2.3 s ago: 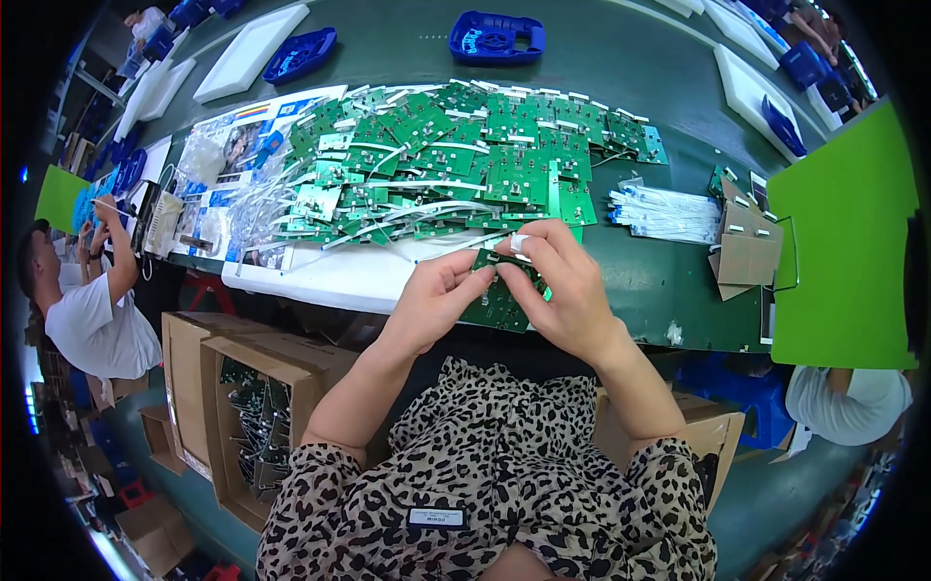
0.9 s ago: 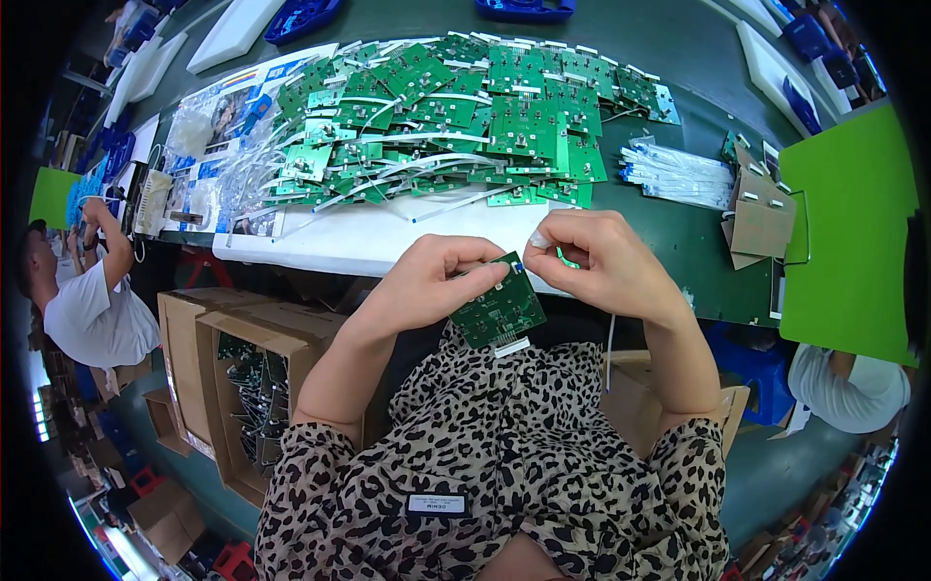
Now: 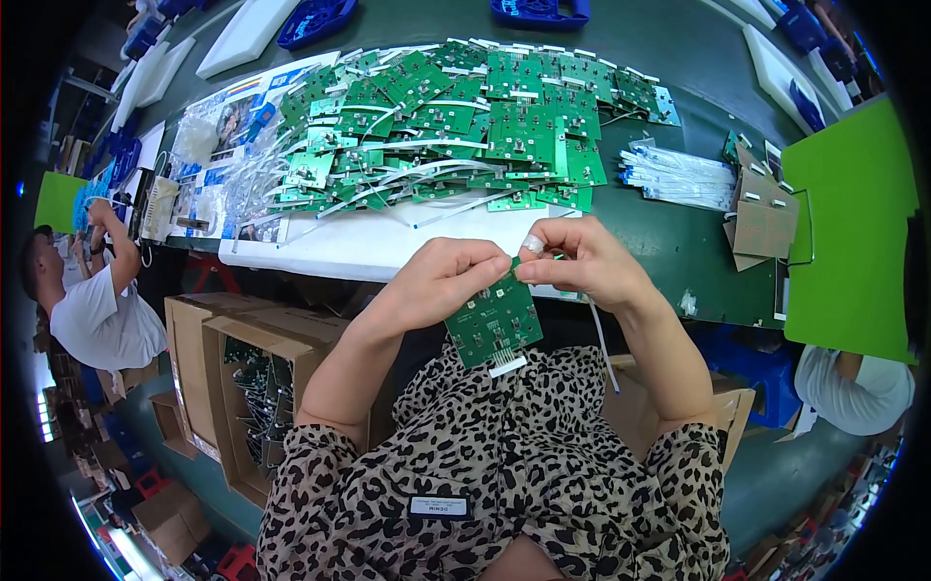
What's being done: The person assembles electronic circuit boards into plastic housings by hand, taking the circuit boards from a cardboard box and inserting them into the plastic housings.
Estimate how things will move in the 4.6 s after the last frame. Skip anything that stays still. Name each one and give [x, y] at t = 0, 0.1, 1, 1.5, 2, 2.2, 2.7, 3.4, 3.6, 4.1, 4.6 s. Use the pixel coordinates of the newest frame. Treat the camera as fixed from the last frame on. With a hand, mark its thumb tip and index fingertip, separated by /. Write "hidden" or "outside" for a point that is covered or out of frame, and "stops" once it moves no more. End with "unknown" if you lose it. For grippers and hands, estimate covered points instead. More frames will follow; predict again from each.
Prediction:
square green circuit board with brown back: [492, 318] [489, 312] [726, 230] [748, 232] [618, 140] [600, 149] [576, 163] [553, 150] [543, 145] [540, 151] [530, 164]
blue plastic housing: [540, 10] [540, 10] [557, 8] outside [623, 159] [602, 171] [581, 189] [555, 179] [544, 176] [539, 185] [526, 200]
white ribbon cable: [601, 334] [594, 324] [691, 333] hidden hidden hidden hidden hidden hidden hidden hidden
left hand: [503, 267]/[506, 281] [500, 256]/[508, 276] [528, 10]/[528, 30] outside [552, 71]/[561, 95] [573, 142]/[549, 107] [549, 172]/[519, 126] [522, 164]/[493, 125] [515, 156]/[488, 119] [500, 139]/[492, 123] [496, 166]/[481, 135]
right hand: [522, 273]/[529, 273] [522, 273]/[521, 266] [738, 251]/[737, 238] [763, 249]/[758, 233] [645, 163]/[643, 169] [624, 171]/[629, 179] [597, 174]/[617, 192] [570, 163]/[604, 177] [561, 156]/[596, 173] [578, 171]/[604, 147] [571, 222]/[524, 184]

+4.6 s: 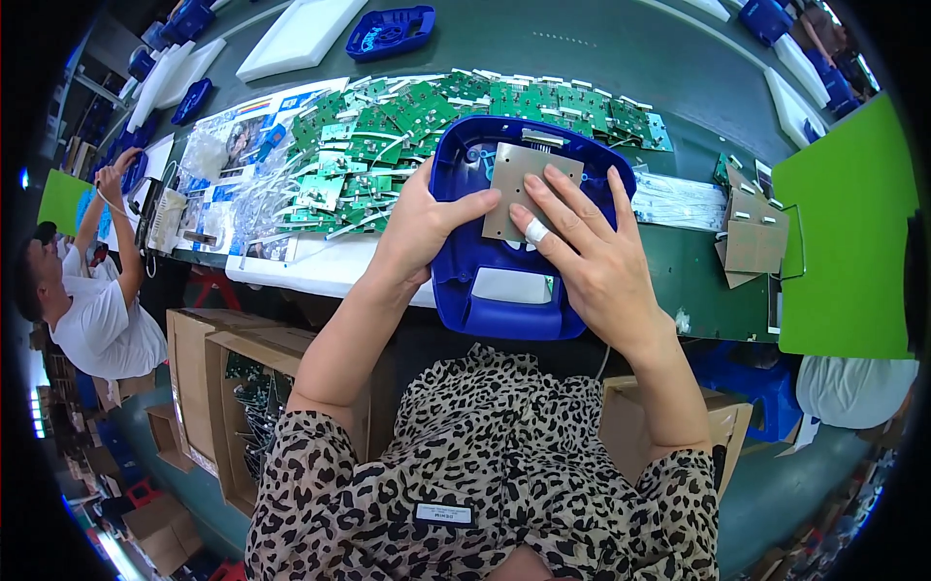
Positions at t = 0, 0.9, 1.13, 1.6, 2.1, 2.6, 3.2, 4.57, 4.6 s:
square green circuit board with brown back: [529, 192] [553, 207] [551, 204] [553, 192] [613, 194] [561, 11] [606, 35] stops
blue plastic housing: [527, 225] [544, 233] [546, 232] [549, 221] [620, 213] [576, 15] [610, 32] stops
blue plastic housing: [390, 32] [390, 32] [390, 32] [390, 32] [390, 32] [390, 32] [478, 4] [278, 201] [276, 208]
left hand: [498, 194]/[485, 164] [509, 222]/[485, 167] [509, 220]/[483, 171] [510, 199]/[487, 163] [599, 137]/[570, 159] [528, 20]/[534, 33] [458, 31]/[473, 61] [246, 197]/[274, 183] [248, 202]/[276, 188]
right hand: [567, 245]/[524, 210] [563, 222]/[621, 154] [561, 216]/[615, 155] [561, 206]/[609, 154] [632, 209]/[663, 155] [723, 264]/[726, 244] [662, 300]/[656, 283] [443, 119]/[453, 107] [436, 118]/[447, 108]

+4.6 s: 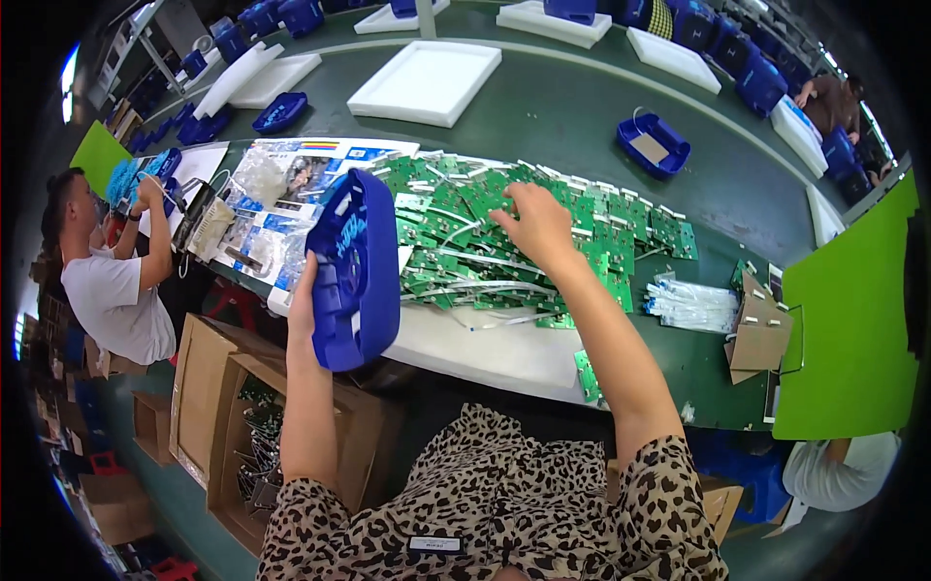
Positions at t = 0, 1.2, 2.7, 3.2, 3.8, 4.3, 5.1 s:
blue plastic housing: [354, 269] [527, 324] [584, 346] [595, 340] [604, 104] [607, 112] [662, 151]
square green circuit board with brown back: hidden [615, 327] [599, 327] [615, 320] [592, 104] [608, 118] [662, 157]
left hand: [315, 250]/[344, 242] [465, 266]/[499, 271] [547, 325]/[530, 286] [523, 276]/[526, 282] [569, 113]/[578, 129] [607, 120]/[599, 132] [594, 373]/[606, 369]
right hand: [502, 210]/[513, 202] [579, 318]/[576, 308] [590, 319]/[608, 325] [598, 311]/[618, 320] [742, 383]/[731, 383] [691, 406]/[689, 405] [663, 301]/[666, 300]

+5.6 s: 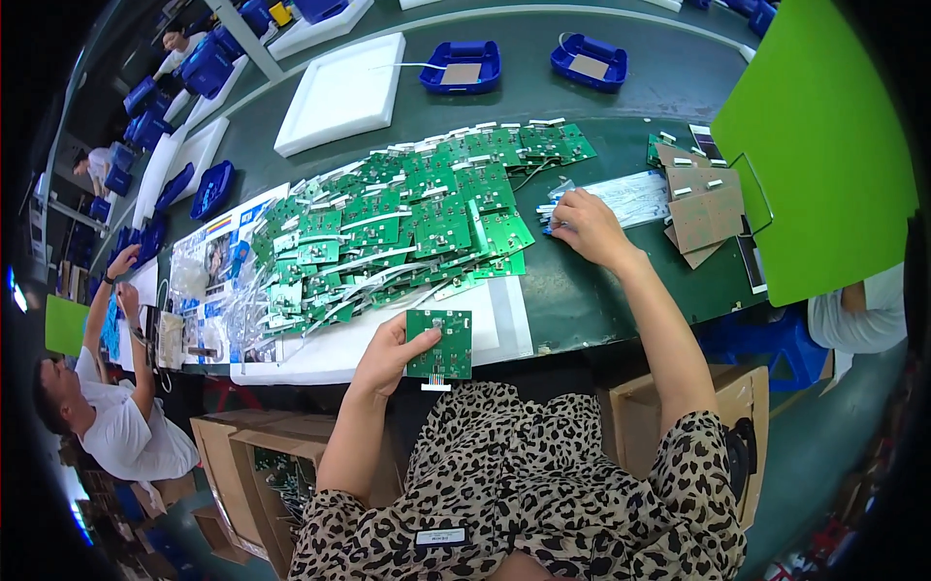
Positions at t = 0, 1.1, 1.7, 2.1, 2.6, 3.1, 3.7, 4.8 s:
white ribbon cable: hidden [569, 223] [513, 292] [491, 306] [493, 313] [500, 304] [509, 311] [510, 320]
left hand: [436, 331]/[439, 321] [432, 345]/[438, 335] [433, 330]/[426, 305] [440, 343]/[429, 331] [435, 340]/[426, 329] [430, 338]/[424, 322] [433, 344]/[430, 323] [437, 350]/[429, 341]
right hand: [559, 231]/[562, 225] [562, 227]/[564, 222] [489, 295]/[492, 294] [459, 304]/[468, 295] [462, 309]/[465, 302] [475, 308]/[478, 297] [474, 311]/[480, 308] [476, 322]/[492, 321]

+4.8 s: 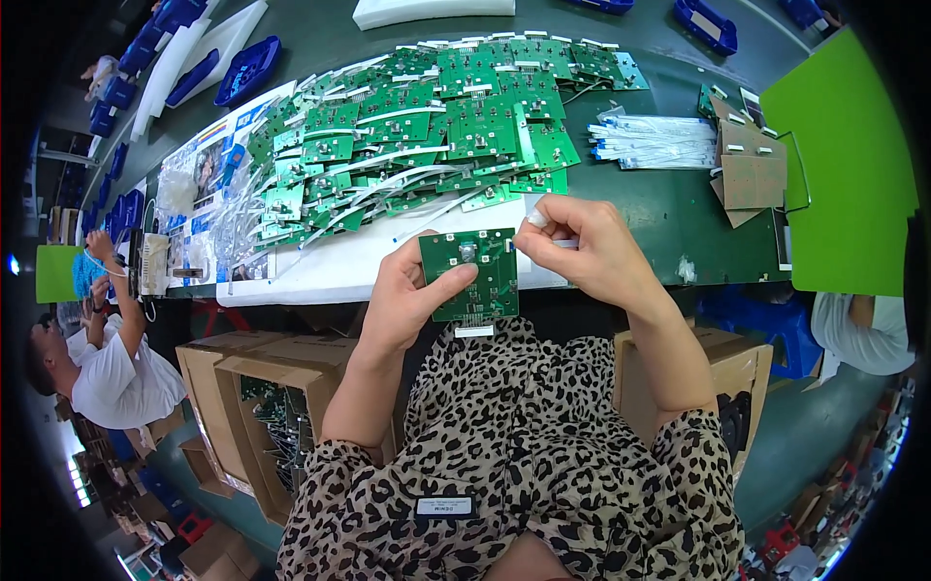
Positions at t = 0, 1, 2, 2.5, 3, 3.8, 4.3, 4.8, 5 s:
square green circuit board with brown back: [470, 276] [464, 288] [594, 142] [647, 228] [637, 114] [566, 131] [539, 145] [532, 146] [526, 145]
blue plastic housing: [247, 70] [247, 70] [247, 70] [273, 60] [423, 1] [561, 153] [539, 174] [531, 177] [527, 175]
white ribbon cable: [564, 243] [548, 250] hidden hidden hidden [591, 285] [579, 288] [596, 269] [598, 262]
left hand: [471, 269]/[461, 258] [471, 278]/[466, 260] [326, 55]/[339, 76] [280, 75]/[276, 79] [376, 70]/[365, 41] [499, 203]/[471, 149] [502, 175]/[477, 141] [497, 179]/[468, 150] [495, 176]/[468, 147]
right hand: [526, 240]/[540, 241] [510, 257]/[525, 257] [622, 175]/[624, 166] [661, 247]/[666, 241] [656, 146]/[647, 120] [589, 164]/[596, 167] [571, 167]/[587, 165] [556, 163]/[585, 170] [549, 164]/[582, 170]

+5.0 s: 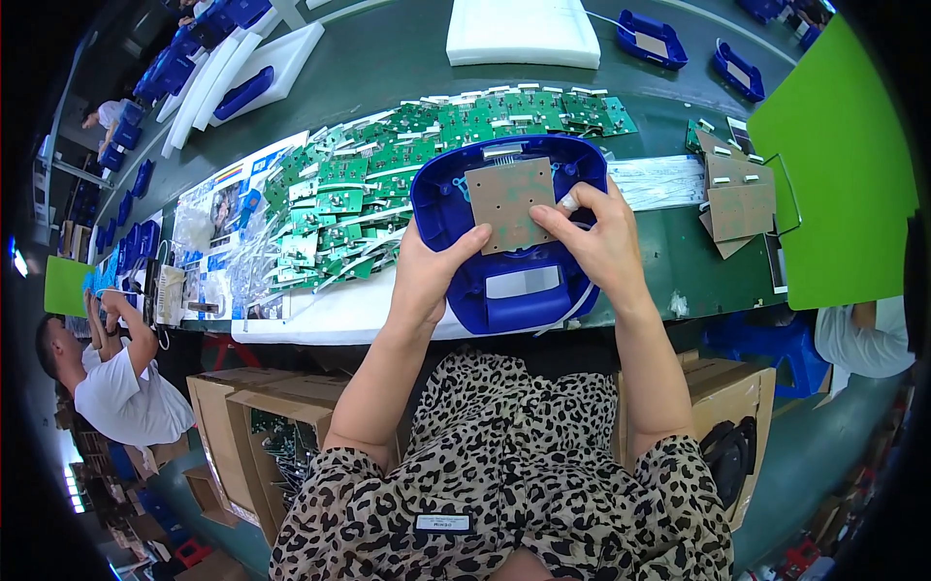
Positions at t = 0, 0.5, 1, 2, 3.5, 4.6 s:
square green circuit board with brown back: [512, 205] [502, 207] [490, 204] [541, 65] [599, 26] [599, 26]
blue plastic housing: [512, 232] [502, 235] [491, 234] [559, 76] [598, 23] [598, 23]
white ribbon cable: [576, 305] [569, 302] [551, 309] [646, 75] [534, 4] [534, 4]
long green double circuit board: [740, 208] [740, 208] [740, 208] [740, 208] [726, 207] [548, 248]
left hand: [490, 230]/[467, 203] [477, 228]/[455, 202] [470, 225]/[450, 202] [488, 51]/[497, 68] [484, 206]/[497, 209] [510, 278]/[529, 251]
right hand: [539, 216]/[570, 220] [526, 214]/[558, 217] [514, 213]/[551, 219] [722, 259]/[718, 254] [763, 229]/[780, 237] [646, 233]/[646, 220]

